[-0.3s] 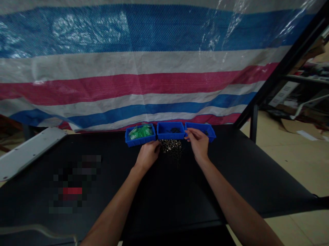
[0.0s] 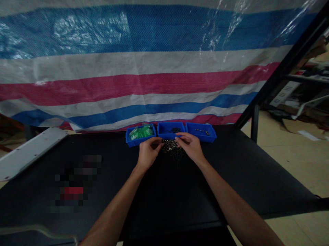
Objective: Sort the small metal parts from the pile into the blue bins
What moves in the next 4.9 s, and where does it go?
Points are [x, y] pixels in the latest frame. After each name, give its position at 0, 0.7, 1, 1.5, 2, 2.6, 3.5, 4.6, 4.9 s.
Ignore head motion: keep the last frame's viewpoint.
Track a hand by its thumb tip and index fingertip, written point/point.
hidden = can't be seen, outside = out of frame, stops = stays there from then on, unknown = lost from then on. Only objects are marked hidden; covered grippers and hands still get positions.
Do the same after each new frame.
small metal part: [162, 143] [170, 142] [189, 130] hidden hidden hidden hidden hidden hidden
small metal part: hidden hidden hidden hidden [164, 141] [167, 144] [191, 128] hidden hidden
left hand: [163, 144]/[163, 140] [166, 142]/[166, 141] [160, 147]/[165, 145] [159, 149]/[160, 148] [165, 141]/[165, 142] [168, 144]/[167, 144] [159, 148]/[164, 146] [167, 146]/[165, 138] [166, 144]/[165, 139]
right hand: [175, 138]/[174, 135] [171, 143]/[170, 142] [190, 130]/[191, 128] [189, 131]/[188, 128] [171, 143]/[170, 138] [169, 146]/[168, 142] [192, 128]/[192, 126] [168, 151]/[164, 146] [169, 148]/[166, 145]

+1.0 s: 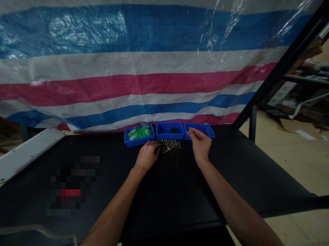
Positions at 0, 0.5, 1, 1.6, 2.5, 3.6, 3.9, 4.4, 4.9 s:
small metal part: hidden hidden [163, 142] [166, 144] [190, 128] hidden hidden hidden hidden
left hand: [159, 147]/[163, 145] [158, 149]/[159, 149] [164, 141]/[163, 142] [167, 144]/[165, 144] [158, 148]/[163, 146] [165, 147]/[164, 139] [164, 145]/[164, 140] [156, 148]/[162, 147] [160, 147]/[164, 145]
right hand: [189, 130]/[189, 128] [188, 131]/[186, 128] [170, 143]/[168, 139] [168, 146]/[166, 143] [190, 128]/[191, 126] [167, 151]/[163, 146] [167, 148]/[165, 146] [184, 133]/[191, 123] [180, 135]/[179, 130]

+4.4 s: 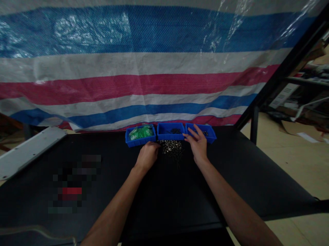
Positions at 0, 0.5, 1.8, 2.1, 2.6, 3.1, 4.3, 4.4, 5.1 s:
small metal part: hidden [163, 145] [180, 136] hidden hidden hidden hidden hidden hidden
small metal part: hidden hidden hidden hidden hidden hidden [164, 144] [167, 143] [183, 133]
left hand: [157, 148]/[163, 147] [161, 147]/[165, 146] [163, 151]/[165, 146] [160, 149]/[164, 149] [166, 144]/[165, 142] [166, 143]/[168, 141] [166, 144]/[164, 142] [166, 143]/[163, 142] [163, 147]/[168, 140]
right hand: [185, 133]/[192, 124] [181, 136]/[180, 131] [180, 136]/[181, 134] [190, 130]/[193, 125] [174, 140]/[173, 135] [168, 147]/[168, 144] [173, 142]/[171, 137] [169, 145]/[168, 141] [183, 135]/[182, 130]

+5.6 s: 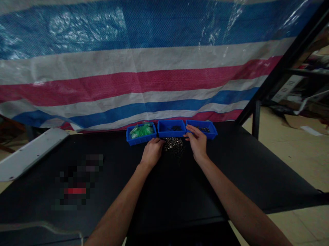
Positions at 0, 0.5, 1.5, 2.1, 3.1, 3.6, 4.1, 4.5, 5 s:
left hand: [161, 145]/[166, 143] [162, 142]/[166, 141] [169, 140]/[166, 142] [160, 144]/[164, 142] [163, 143]/[166, 140] [168, 141]/[165, 134] [162, 148]/[166, 146] [161, 146]/[163, 144] [168, 143]/[166, 141]
right hand: [187, 133]/[186, 125] [182, 134]/[181, 128] [168, 145]/[168, 141] [190, 132]/[191, 123] [179, 135]/[177, 132] [168, 145]/[167, 140] [190, 131]/[191, 123] [181, 134]/[179, 129] [169, 145]/[167, 140]

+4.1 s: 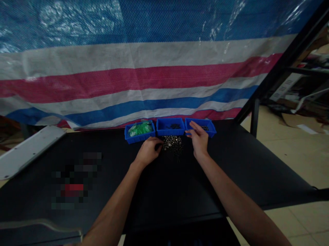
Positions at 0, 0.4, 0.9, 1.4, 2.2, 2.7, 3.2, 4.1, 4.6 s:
small metal part: hidden [161, 142] [166, 139] [177, 131] hidden hidden hidden hidden hidden
left hand: [160, 146]/[164, 144] [160, 144]/[162, 142] [166, 141]/[164, 139] [169, 145]/[170, 143] [168, 151]/[170, 151] [167, 149]/[167, 151] [166, 143]/[167, 143] [168, 149]/[167, 149] [168, 146]/[167, 147]
right hand: [189, 129]/[190, 121] [180, 132]/[178, 127] [167, 143]/[166, 138] [177, 131]/[177, 129] [187, 129]/[188, 121] [184, 129]/[184, 123] [169, 142]/[167, 139] [174, 135]/[176, 123] [174, 134]/[173, 128]

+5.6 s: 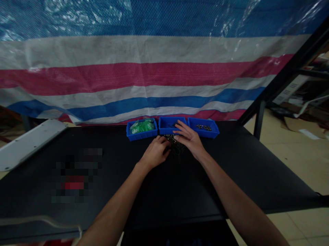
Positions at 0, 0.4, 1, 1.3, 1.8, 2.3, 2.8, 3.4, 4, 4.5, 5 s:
left hand: [169, 149]/[170, 148] [169, 147]/[170, 147] [169, 141]/[171, 140] [169, 142]/[171, 141] [169, 146]/[171, 143] [168, 146]/[169, 148] [169, 141]/[171, 141] [171, 147]/[175, 144] [169, 138]/[170, 139] [171, 146]/[172, 144] [169, 146]/[170, 148]
right hand: [175, 137]/[177, 121] [176, 135]/[175, 124] [172, 141]/[171, 137] [174, 139]/[173, 137] [179, 130]/[177, 127] [179, 131]/[178, 125] [173, 139]/[170, 138] [177, 135]/[180, 119] [174, 136]/[172, 135] [177, 134]/[177, 123] [178, 133]/[177, 123]

